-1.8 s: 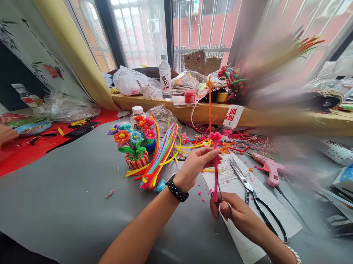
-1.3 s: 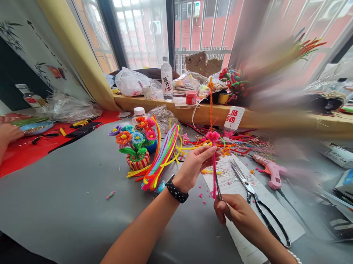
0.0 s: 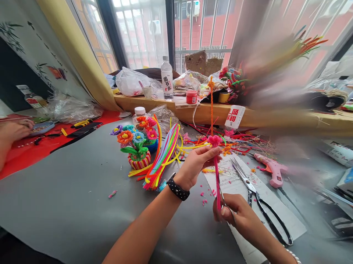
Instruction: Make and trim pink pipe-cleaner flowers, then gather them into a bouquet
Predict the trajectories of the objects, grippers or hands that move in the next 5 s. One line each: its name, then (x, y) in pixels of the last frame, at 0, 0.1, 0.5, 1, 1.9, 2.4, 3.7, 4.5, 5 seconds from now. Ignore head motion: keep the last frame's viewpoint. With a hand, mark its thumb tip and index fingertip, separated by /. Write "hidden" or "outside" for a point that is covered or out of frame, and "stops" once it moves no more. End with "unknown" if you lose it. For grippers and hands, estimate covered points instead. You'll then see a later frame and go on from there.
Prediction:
pink pipe-cleaner flower: (217, 169) (216, 169) (215, 167) (219, 171) (216, 166) (221, 175) (217, 168) (222, 161) (216, 157)
small metal scissors: (223, 201) (222, 201) (221, 197) (222, 200) (223, 193) (226, 200) (236, 186) (239, 186) (233, 187)
left hand: (221, 149)/(223, 154) (220, 148)/(222, 153) (216, 145)/(218, 150) (225, 152)/(226, 158) (218, 147)/(221, 152) (229, 157)/(230, 163) (215, 147)/(223, 149) (224, 152)/(225, 152) (218, 150)/(216, 147)
right hand: (222, 209)/(222, 224) (220, 207)/(222, 225) (216, 201)/(223, 225) (222, 210)/(218, 218) (219, 200)/(224, 221) (225, 205)/(220, 217) (223, 192)/(220, 200) (221, 193)/(226, 199) (227, 193)/(220, 210)

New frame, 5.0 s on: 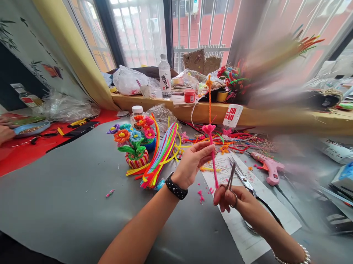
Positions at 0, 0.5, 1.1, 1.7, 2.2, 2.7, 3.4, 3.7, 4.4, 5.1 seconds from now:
small metal scissors: (229, 185) (219, 201) (218, 202) (218, 201) (219, 199) (221, 200) (218, 200) (219, 198) stops
left hand: (215, 148)/(213, 145) (214, 147)/(211, 144) (218, 150)/(217, 149) (218, 151)/(216, 149) (213, 147)/(211, 145) (210, 145)/(207, 143) (221, 152)/(218, 151) (221, 152)/(218, 151) (217, 148)/(213, 148) (221, 153)/(217, 152)
right hand: (223, 190)/(217, 208) (229, 219)/(213, 228) (227, 224)/(214, 228) (225, 220)/(221, 232) (220, 208)/(227, 232) (215, 208)/(235, 236) (221, 215)/(219, 228) (221, 210)/(223, 229) (216, 205)/(233, 228) (223, 209)/(220, 224)

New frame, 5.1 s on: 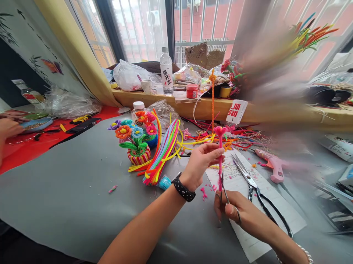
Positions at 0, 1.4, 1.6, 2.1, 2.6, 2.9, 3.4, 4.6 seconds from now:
pink pipe-cleaner flower: (221, 156) (218, 153) (219, 154) (224, 161) (223, 161) (221, 162) (219, 163) (223, 170)
left hand: (225, 150)/(221, 149) (221, 146)/(218, 146) (222, 147)/(222, 145) (229, 155)/(229, 152) (229, 154)/(229, 152) (220, 143)/(225, 147) (218, 142)/(221, 145) (227, 151)/(229, 154)
right hand: (227, 207)/(223, 221) (222, 196)/(234, 220) (227, 199)/(222, 216) (232, 204)/(227, 221) (224, 198)/(235, 221) (222, 200)/(233, 222) (219, 202)/(240, 225) (225, 203)/(230, 222)

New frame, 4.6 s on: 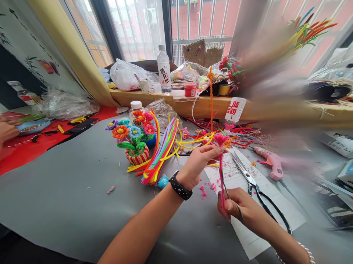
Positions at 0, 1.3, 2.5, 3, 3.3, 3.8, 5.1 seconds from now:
pink pipe-cleaner flower: (221, 169) (223, 166) (223, 171) (227, 175) (228, 174) (226, 171) (216, 158)
small metal scissors: (227, 195) (228, 192) (228, 188) (231, 192) (231, 191) (230, 190) (244, 184)
left hand: (225, 149)/(227, 153) (224, 147)/(227, 151) (229, 151)/(230, 155) (235, 155)/(233, 162) (232, 154)/(230, 159) (229, 150)/(230, 155) (213, 139)/(219, 143)
right hand: (223, 202)/(229, 220) (226, 198)/(233, 223) (231, 201)/(221, 213) (232, 201)/(224, 214) (232, 199)/(228, 218) (226, 198)/(235, 223) (224, 201)/(214, 186)

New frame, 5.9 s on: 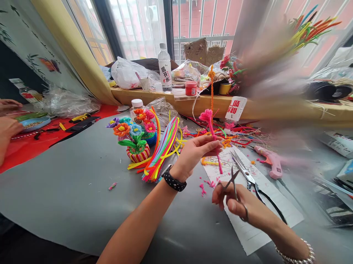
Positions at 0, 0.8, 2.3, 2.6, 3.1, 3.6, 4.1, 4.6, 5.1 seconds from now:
pink pipe-cleaner flower: (214, 139) (220, 145) (214, 140) (219, 142) (222, 145) (220, 144) (220, 144) (216, 140) (219, 142)
small metal scissors: (233, 186) (225, 194) (229, 189) (226, 187) (225, 190) (227, 191) (228, 191) (231, 185) (231, 185)
left hand: (222, 143)/(223, 142) (229, 149)/(230, 148) (220, 142)/(222, 141) (225, 146)/(227, 145) (230, 150)/(231, 151) (226, 146)/(228, 149) (227, 147)/(228, 149) (222, 143)/(226, 144) (225, 145)/(228, 148)
right hand: (224, 200)/(216, 204) (230, 219)/(219, 225) (219, 195)/(232, 225) (226, 197)/(217, 211) (221, 201)/(225, 220) (218, 196)/(233, 221) (219, 196)/(237, 223) (223, 193)/(235, 222) (229, 204)/(222, 213)

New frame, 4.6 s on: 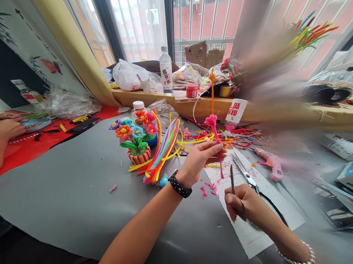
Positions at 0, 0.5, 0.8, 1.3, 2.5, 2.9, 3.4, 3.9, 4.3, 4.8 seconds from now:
pink pipe-cleaner flower: (218, 143) (221, 144) (226, 149) (230, 153) (226, 149) (216, 142) (213, 142) (216, 143) (224, 146) (215, 137)
small metal scissors: (233, 188) (233, 188) (230, 192) (233, 191) (232, 191) (233, 188) (228, 197) (247, 180) (256, 179) (233, 182)
left hand: (224, 146)/(227, 147) (227, 148)/(230, 151) (231, 153)/(234, 156) (236, 158)/(239, 161) (232, 152)/(234, 155) (220, 143)/(225, 145) (218, 142)/(223, 145) (221, 145)/(226, 146) (236, 156)/(238, 157) (226, 148)/(227, 145)
right hand: (225, 196)/(237, 225) (232, 207)/(224, 216) (228, 210)/(225, 222) (229, 206)/(229, 223) (217, 194)/(238, 219) (217, 194)/(229, 219) (236, 180)/(226, 221) (230, 177)/(220, 183) (228, 176)/(234, 190) (231, 189)/(216, 206)

